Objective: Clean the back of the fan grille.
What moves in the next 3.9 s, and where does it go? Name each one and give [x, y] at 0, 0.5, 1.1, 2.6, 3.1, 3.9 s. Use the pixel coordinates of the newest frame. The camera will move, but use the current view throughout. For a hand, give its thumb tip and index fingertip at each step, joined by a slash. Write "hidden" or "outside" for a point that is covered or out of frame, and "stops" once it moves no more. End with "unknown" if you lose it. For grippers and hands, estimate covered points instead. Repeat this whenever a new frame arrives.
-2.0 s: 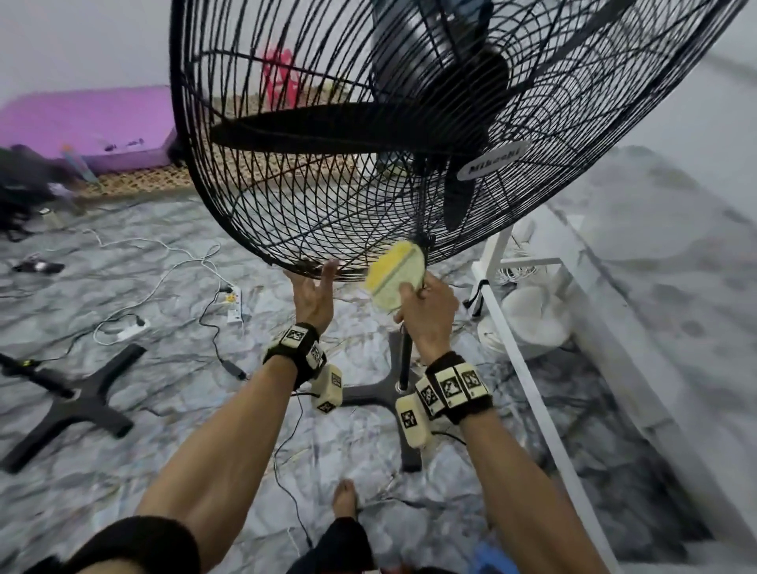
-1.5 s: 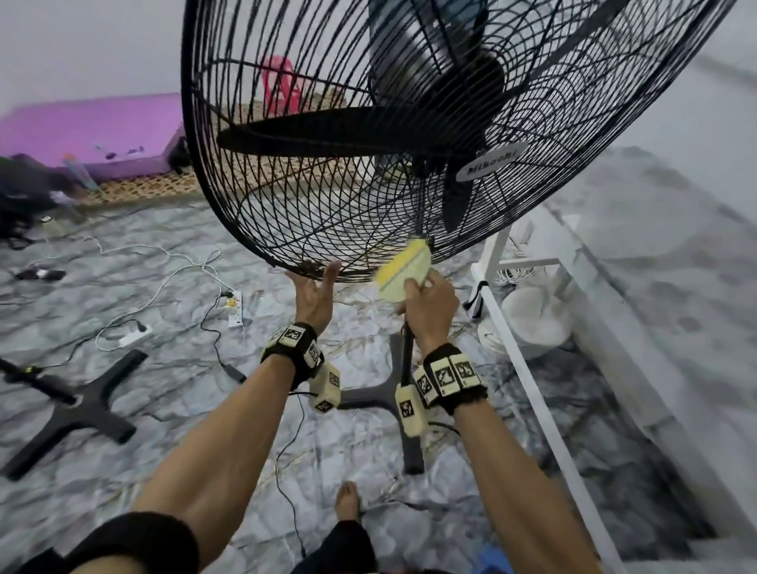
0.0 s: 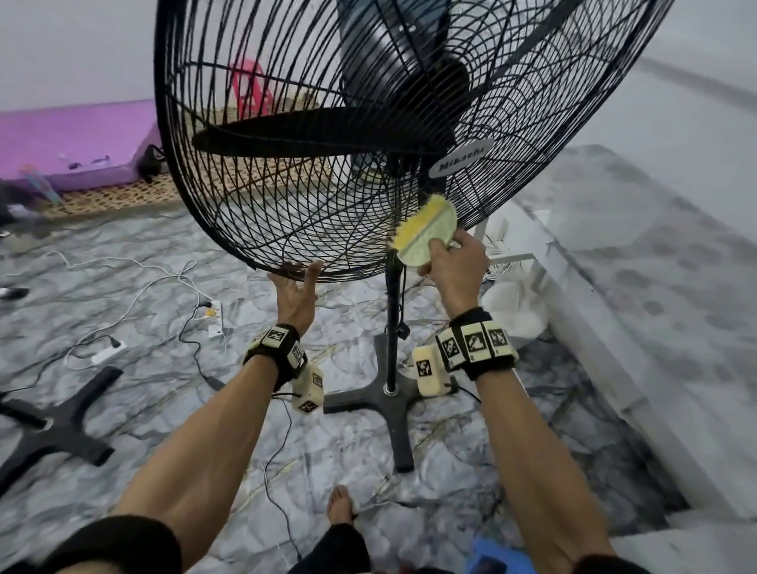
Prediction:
yellow scrub brush: [425, 230] [422, 218] [423, 217] [407, 259] [362, 297] [368, 302]
black Mikachi pedestal fan: [408, 128] [408, 128] [402, 128] [399, 139] [400, 141] [398, 146]
left hand: [316, 262]/[284, 253] [313, 261]/[286, 264] [312, 261]/[292, 264] [356, 269]/[345, 277] [348, 277]/[347, 283] [356, 272]/[344, 280]
right hand: [433, 241]/[430, 232] [433, 233]/[433, 219] [436, 232]/[440, 216] [412, 275]/[412, 288] [356, 307]/[361, 313] [364, 316]/[367, 322]

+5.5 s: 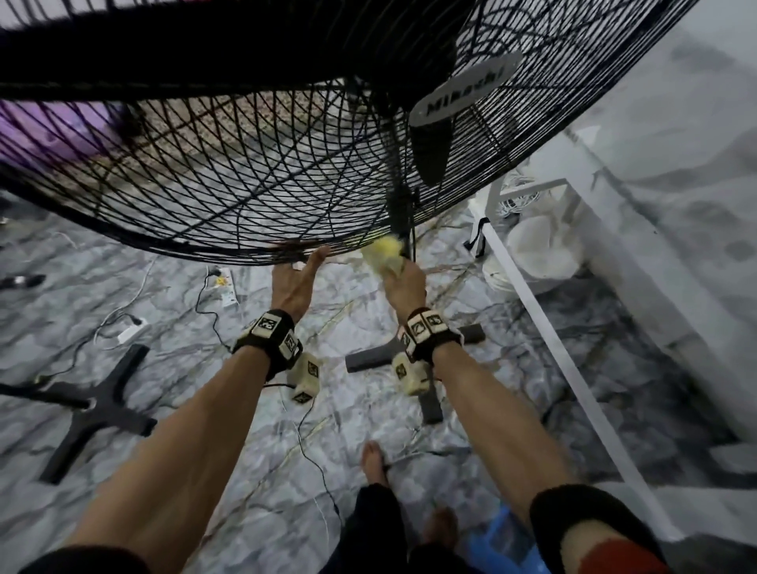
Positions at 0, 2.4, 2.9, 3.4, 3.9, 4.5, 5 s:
yellow scrub brush: [383, 254] [415, 239] [403, 234] [376, 240] [433, 219] [425, 227] [451, 199]
black Mikachi pedestal fan: [384, 59] hidden hidden [393, 40] [399, 38] [398, 39] [405, 45]
right hand: [382, 266]/[388, 274] [425, 249]/[431, 244] [407, 244]/[412, 247] [387, 271]/[385, 265] [432, 248]/[432, 244] [432, 244]/[429, 247] [465, 224]/[463, 215]

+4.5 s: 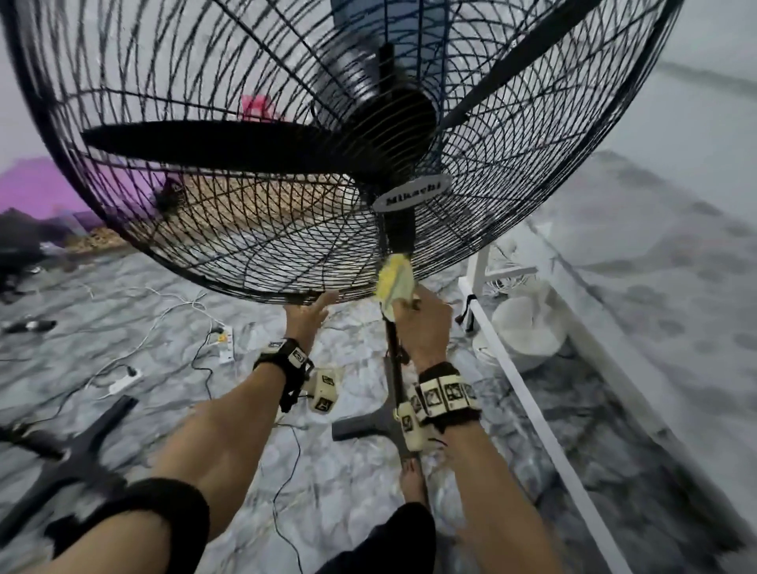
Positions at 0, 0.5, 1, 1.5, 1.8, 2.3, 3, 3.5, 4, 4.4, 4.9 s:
yellow scrub brush: [395, 284] [414, 263] [398, 231] [427, 224] [403, 207] [404, 192] [408, 169] [408, 159] [382, 177] [400, 170] [404, 190]
black Mikachi pedestal fan: [383, 154] [390, 157] [379, 114] [379, 99] stops
left hand: [329, 298]/[325, 291] [365, 290]/[355, 300] [349, 275]/[353, 299] [339, 268]/[350, 305] [329, 263]/[338, 304] [332, 263]/[334, 304] [334, 265]/[337, 305] [333, 262]/[336, 295] [334, 262]/[340, 293] [334, 263]/[337, 298] [333, 263]/[343, 285]
right hand: [399, 298]/[398, 300] [424, 283]/[424, 276] [400, 256]/[397, 255] [435, 242]/[444, 222] [399, 216]/[410, 206] [412, 196]/[407, 198] [410, 170]/[407, 178] [415, 148]/[410, 162] [390, 171]/[386, 185] [411, 162]/[409, 172] [405, 188]/[401, 199]

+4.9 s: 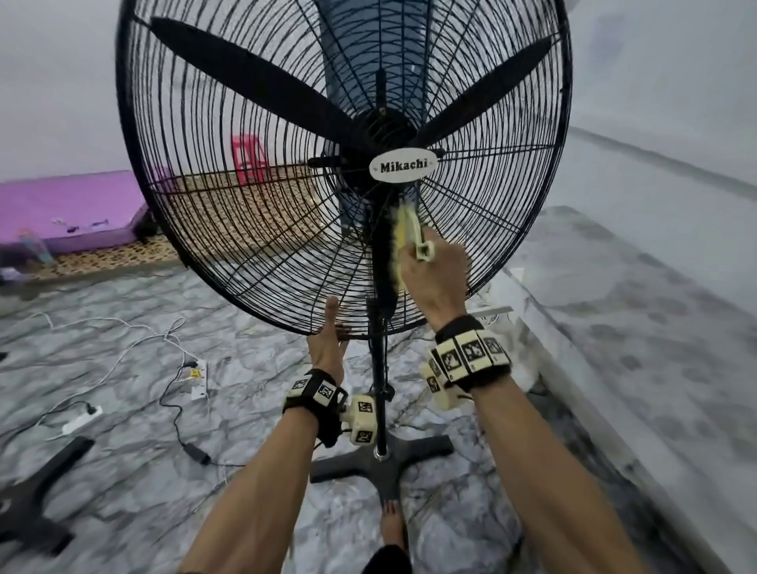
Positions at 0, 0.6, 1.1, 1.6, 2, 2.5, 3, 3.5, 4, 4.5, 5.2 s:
yellow scrub brush: [408, 237] [415, 237] [403, 236] [399, 223] [396, 246] [394, 229] [400, 239] [393, 307] [407, 377] [395, 351] [410, 308]
left hand: [337, 297]/[342, 318] [350, 312]/[338, 329] [377, 318]/[365, 326] [353, 301]/[355, 323] [356, 304]/[353, 321] [354, 299]/[358, 316] [354, 296]/[362, 317] [349, 301]/[357, 319] stops
right hand: [410, 235]/[405, 244] [419, 231]/[419, 239] [411, 225]/[409, 231] [406, 220]/[407, 214] [404, 251]/[406, 247] [403, 234]/[405, 234] [406, 246]/[404, 244] [404, 316]/[405, 317] [411, 375]/[415, 369] [416, 359]/[415, 356] [417, 310]/[418, 319]

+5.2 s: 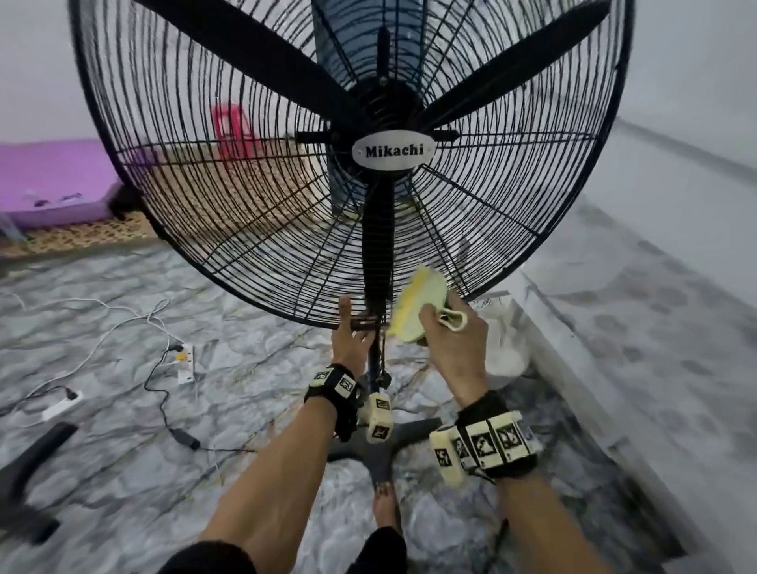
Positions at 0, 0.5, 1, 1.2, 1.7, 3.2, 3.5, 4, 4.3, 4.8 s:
yellow scrub brush: [420, 304] [422, 203] [429, 202] [417, 219] [406, 231] [420, 268] [413, 277] [431, 268] [427, 282] [443, 297]
right hand: [427, 306]/[429, 316] [416, 212]/[419, 198] [426, 218]/[428, 205] [416, 234]/[421, 216] [411, 245]/[416, 224] [417, 284]/[424, 263] [414, 288]/[417, 273] [427, 289]/[435, 267] [425, 305]/[436, 279] [447, 311]/[451, 296]

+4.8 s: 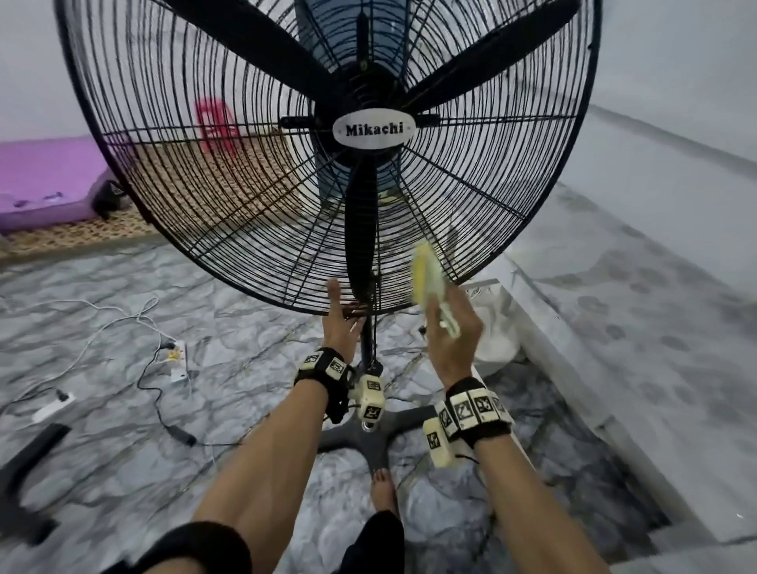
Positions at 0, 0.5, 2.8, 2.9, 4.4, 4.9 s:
yellow scrub brush: [429, 279] [430, 287] [461, 298] hidden [471, 302] [433, 240]
black Mikachi pedestal fan: [363, 122] [362, 122] [359, 125] hidden hidden [360, 139]
right hand: [434, 293]/[437, 278] [426, 307]/[434, 281] [470, 315]/[477, 309] unknown

